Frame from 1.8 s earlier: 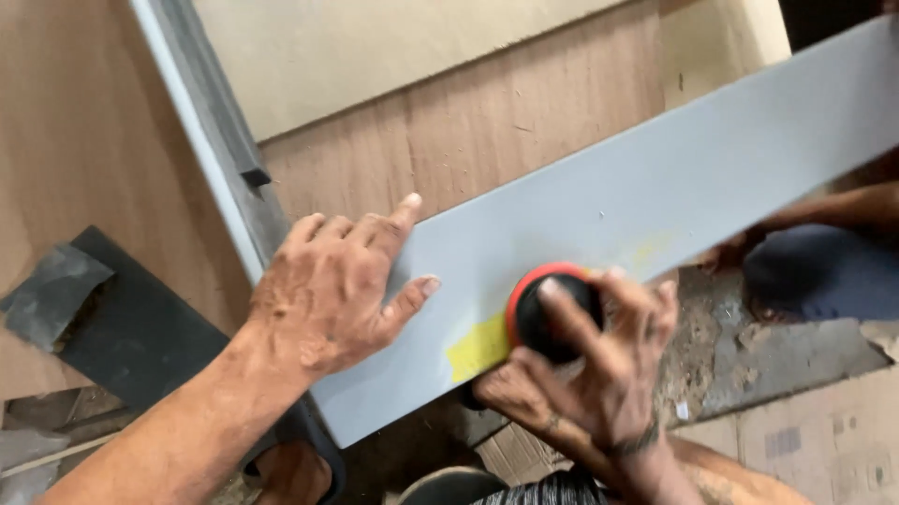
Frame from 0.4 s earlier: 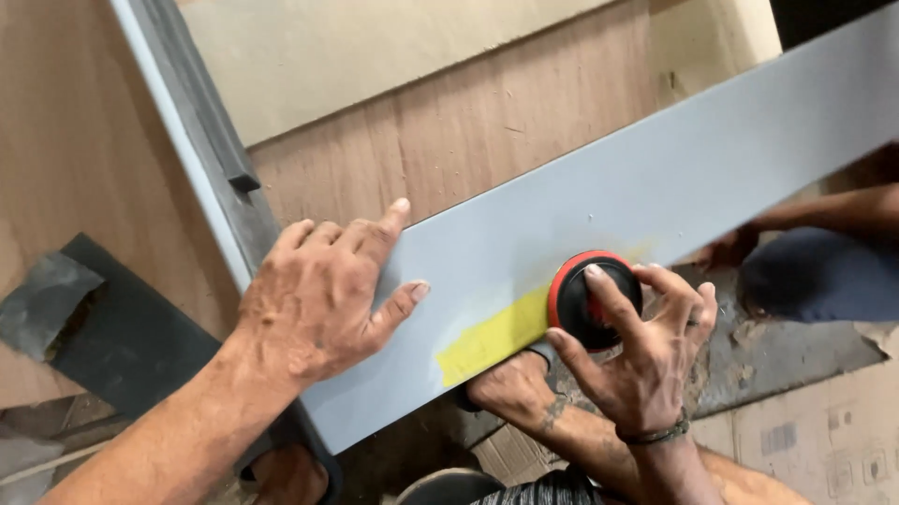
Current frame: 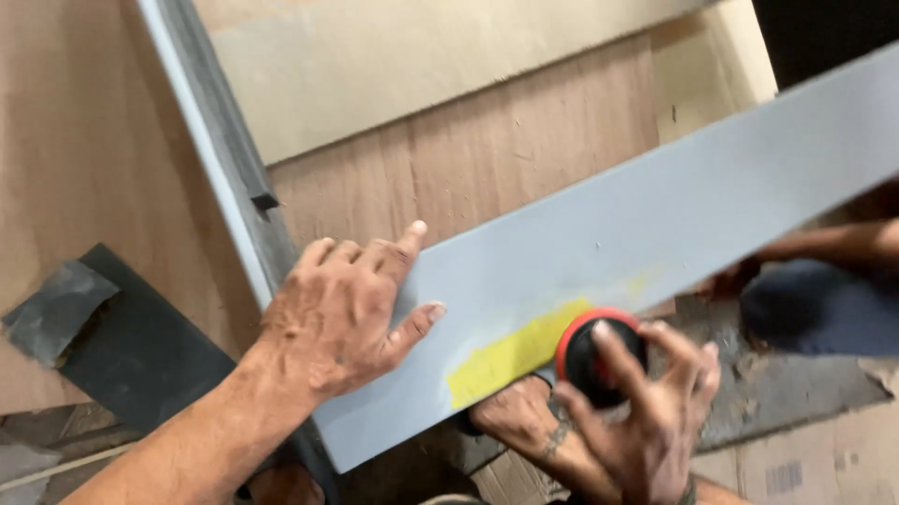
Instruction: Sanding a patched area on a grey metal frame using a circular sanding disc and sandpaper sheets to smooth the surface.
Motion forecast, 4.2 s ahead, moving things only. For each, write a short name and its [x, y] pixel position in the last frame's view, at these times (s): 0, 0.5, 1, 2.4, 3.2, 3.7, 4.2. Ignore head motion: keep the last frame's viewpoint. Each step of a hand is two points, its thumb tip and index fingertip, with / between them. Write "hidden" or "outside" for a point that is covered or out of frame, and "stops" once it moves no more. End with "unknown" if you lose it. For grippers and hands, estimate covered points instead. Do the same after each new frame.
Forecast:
red and black round sanding disc: [601, 356] [607, 343] [577, 336] [790, 481] [748, 467] [641, 354] [567, 375]
left hand: [436, 310]/[414, 228] [436, 308]/[412, 225] [433, 308]/[411, 226] [596, 393]/[624, 321] [562, 410]/[589, 345] [399, 448]/[444, 412] [457, 435]/[470, 360]
right hand: [554, 387]/[589, 333] [557, 383]/[598, 327] [538, 375]/[577, 314] outside/[813, 453] outside/[764, 446] [588, 376]/[648, 328] [533, 398]/[585, 341]

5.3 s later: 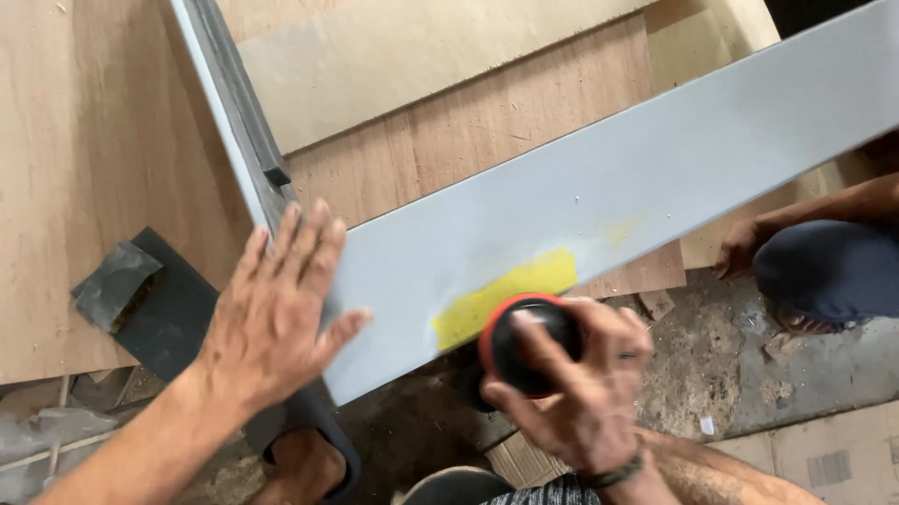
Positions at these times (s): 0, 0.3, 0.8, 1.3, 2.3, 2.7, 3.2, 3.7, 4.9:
red and black round sanding disc: [531, 345] [506, 327] [503, 294] [460, 315] [542, 291] [525, 317] [580, 269] [540, 260] [462, 305]
left hand: [372, 313]/[343, 219] [371, 265]/[342, 194] [361, 252]/[344, 203] [364, 252]/[342, 212] stops
right hand: [493, 384]/[521, 318] [457, 369]/[485, 305] [457, 354]/[488, 285] [437, 361]/[461, 293] [493, 343]/[525, 280] [484, 353]/[522, 288] [531, 313]/[565, 256] [509, 306]/[537, 243] [441, 350]/[462, 281]

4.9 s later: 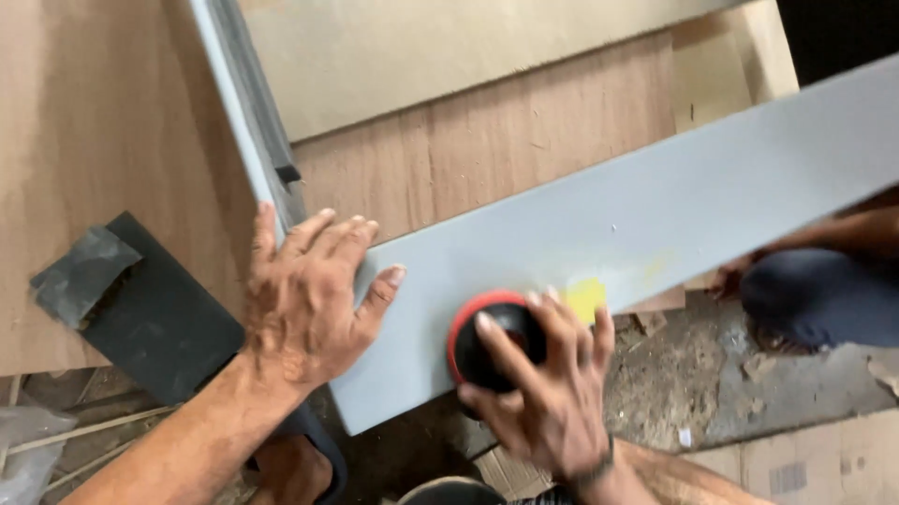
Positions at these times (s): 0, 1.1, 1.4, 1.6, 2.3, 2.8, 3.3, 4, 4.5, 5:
red and black round sanding disc: [497, 341] [601, 320] [607, 318] [527, 345] [591, 354] [550, 363] [701, 411] outside outside [802, 472]
left hand: [401, 276]/[371, 229] [398, 273]/[373, 226] [400, 272]/[376, 225] [400, 276]/[373, 229] [396, 274]/[372, 228] [397, 276]/[375, 230] [449, 325]/[425, 235] [502, 348]/[564, 310] [518, 321]/[525, 242] [530, 326]/[526, 251]
right hand: [471, 386]/[500, 316] [539, 359]/[585, 305] [544, 353]/[589, 299] [493, 376]/[533, 315] [542, 375]/[579, 322] [510, 384]/[550, 325] [647, 444]/[699, 405] outside/[831, 445] outside/[827, 438] outside/[766, 415]

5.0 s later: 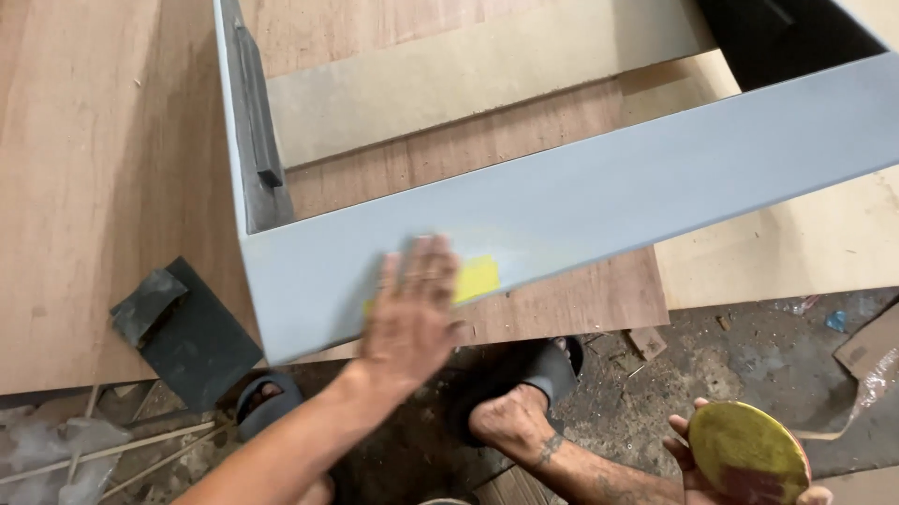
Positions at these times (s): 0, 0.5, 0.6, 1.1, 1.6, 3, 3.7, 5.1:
red and black round sanding disc: [747, 452] [697, 424] [662, 401] [579, 294] stops
small folded grey sandpaper piece: [149, 304] [149, 304] [149, 304] [149, 304] [92, 323] [452, 284] [381, 310] [414, 295]
left hand: [471, 321]/[458, 256] [427, 354]/[447, 306] [355, 377]/[377, 327] [168, 348]/[110, 346] [49, 335]/[85, 339] [303, 374]/[286, 271] stops
right hand: [822, 490]/[724, 405] [719, 433]/[693, 386] [667, 405]/[661, 361] [554, 316]/[600, 269] [329, 445]/[316, 397] [478, 331]/[436, 293] [406, 403]/[390, 314] [407, 348]/[390, 305]

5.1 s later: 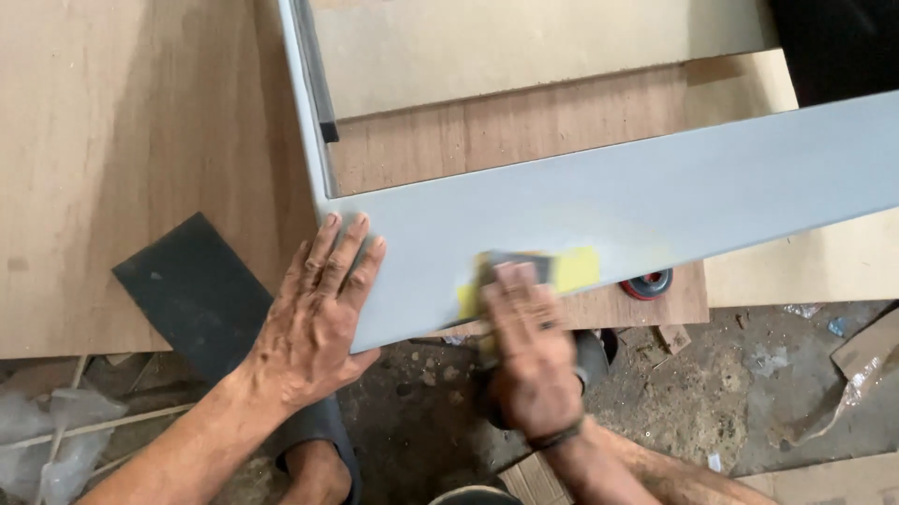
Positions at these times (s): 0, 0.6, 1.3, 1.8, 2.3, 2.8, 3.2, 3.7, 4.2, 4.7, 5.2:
small folded grey sandpaper piece: [514, 276] [606, 242] [656, 235] [581, 251] [611, 252] [477, 286] [550, 275] [596, 264] [430, 297] [504, 265] [623, 394]
left hand: [377, 349]/[379, 240] [377, 352]/[373, 240] [404, 258]/[380, 178] [432, 173]/[377, 209] [434, 173]/[376, 218] [432, 174]/[378, 212] [431, 176]/[376, 214] [434, 176]/[377, 215] [429, 172]/[376, 215] [422, 179]/[378, 202] [565, 351]/[556, 269]
right hand: [497, 332]/[492, 286] [581, 282]/[568, 242] [644, 271]/[632, 234] [593, 303]/[564, 264] [565, 330]/[562, 265] [505, 366]/[485, 299] [547, 324]/[537, 298] [542, 340]/[552, 290] [464, 353]/[431, 316] [529, 311]/[500, 280] [625, 415]/[629, 394]

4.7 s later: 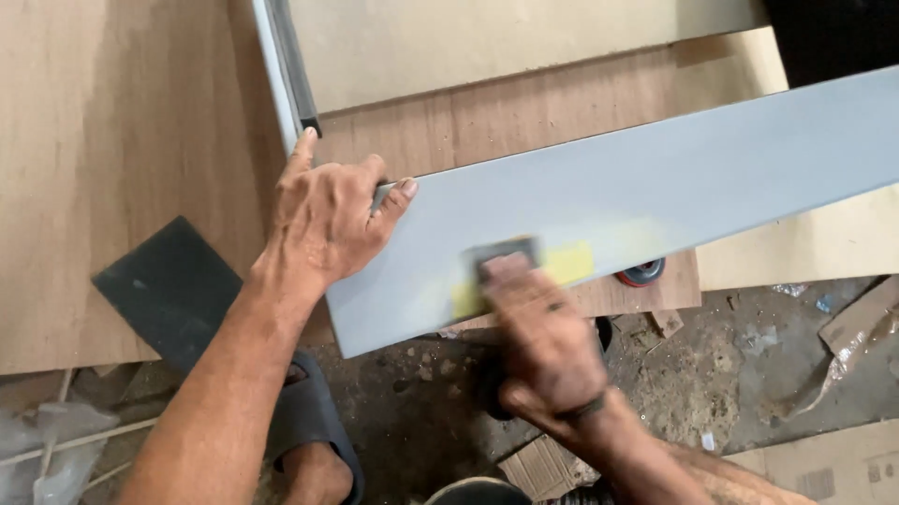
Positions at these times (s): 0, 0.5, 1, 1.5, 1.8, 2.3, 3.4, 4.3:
small folded grey sandpaper piece: [504, 265] [627, 389] [715, 407] [766, 397] [744, 377] [633, 264] [617, 247] [660, 226]
left hand: [418, 181]/[373, 205] [568, 350]/[557, 267] [518, 342]/[524, 278] [547, 283]/[508, 205] [617, 351]/[613, 270] [417, 315]/[404, 216] [388, 320]/[382, 226] [380, 316]/[377, 228]
right hand: [531, 311]/[500, 281] [629, 410]/[633, 389] [733, 397]/[716, 380] [821, 396]/[758, 318] [813, 363]/[728, 315] [612, 303]/[630, 258] [626, 314]/[597, 244] [624, 273]/[615, 224]

